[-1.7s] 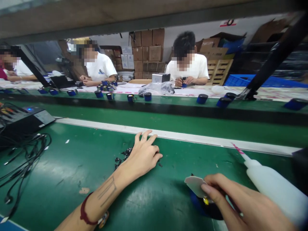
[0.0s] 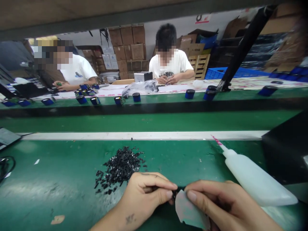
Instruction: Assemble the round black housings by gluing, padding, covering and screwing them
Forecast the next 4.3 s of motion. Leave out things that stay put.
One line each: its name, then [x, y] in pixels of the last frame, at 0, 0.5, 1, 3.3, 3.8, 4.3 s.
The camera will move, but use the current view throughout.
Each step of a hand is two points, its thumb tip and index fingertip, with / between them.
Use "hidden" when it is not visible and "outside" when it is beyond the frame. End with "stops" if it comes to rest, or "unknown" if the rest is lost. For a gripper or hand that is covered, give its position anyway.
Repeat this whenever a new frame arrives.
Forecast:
round blue-black housing with battery: hidden hidden hidden [192, 212] [189, 208] [191, 206]
left hand: [176, 194]/[180, 190] [173, 192]/[182, 191] [174, 192]/[188, 194] [188, 190]/[199, 186] [192, 197]/[200, 196] [189, 195]/[199, 204]
right hand: [181, 189]/[182, 209] [182, 188]/[185, 208] [189, 189]/[183, 187] unknown

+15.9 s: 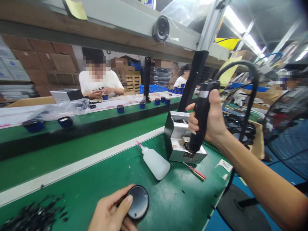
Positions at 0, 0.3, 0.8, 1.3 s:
black electric screwdriver: [202, 117] [152, 131] [114, 148] [117, 146]
right hand: [222, 87]/[192, 110] [176, 102]/[141, 136] [118, 124]/[109, 151] [114, 132]/[117, 161]

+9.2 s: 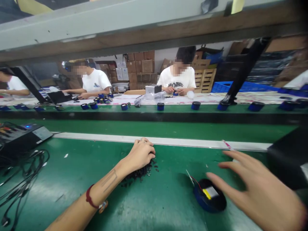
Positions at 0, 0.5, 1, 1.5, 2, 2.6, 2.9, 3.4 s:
round blue-black housing with battery: [210, 196] [210, 196] [210, 196] [210, 196] [210, 196] [210, 196] [210, 196] [216, 196]
grey round plate: [191, 178] [210, 175] [212, 182] [212, 183] [211, 180] [218, 177] [218, 173] [225, 184]
left hand: [155, 154]/[155, 158] [180, 168]/[185, 171] [203, 173]/[200, 177] [203, 177]/[202, 182] [195, 177]/[199, 183] [202, 175]/[199, 163] [208, 187]/[202, 167] [210, 183]/[211, 178]
right hand: [210, 174]/[217, 168] [209, 171]/[211, 178] [208, 172]/[211, 185] [207, 176]/[209, 188] [210, 178]/[201, 165] [223, 184]/[213, 175] [220, 179]/[218, 178] [229, 191]/[224, 184]

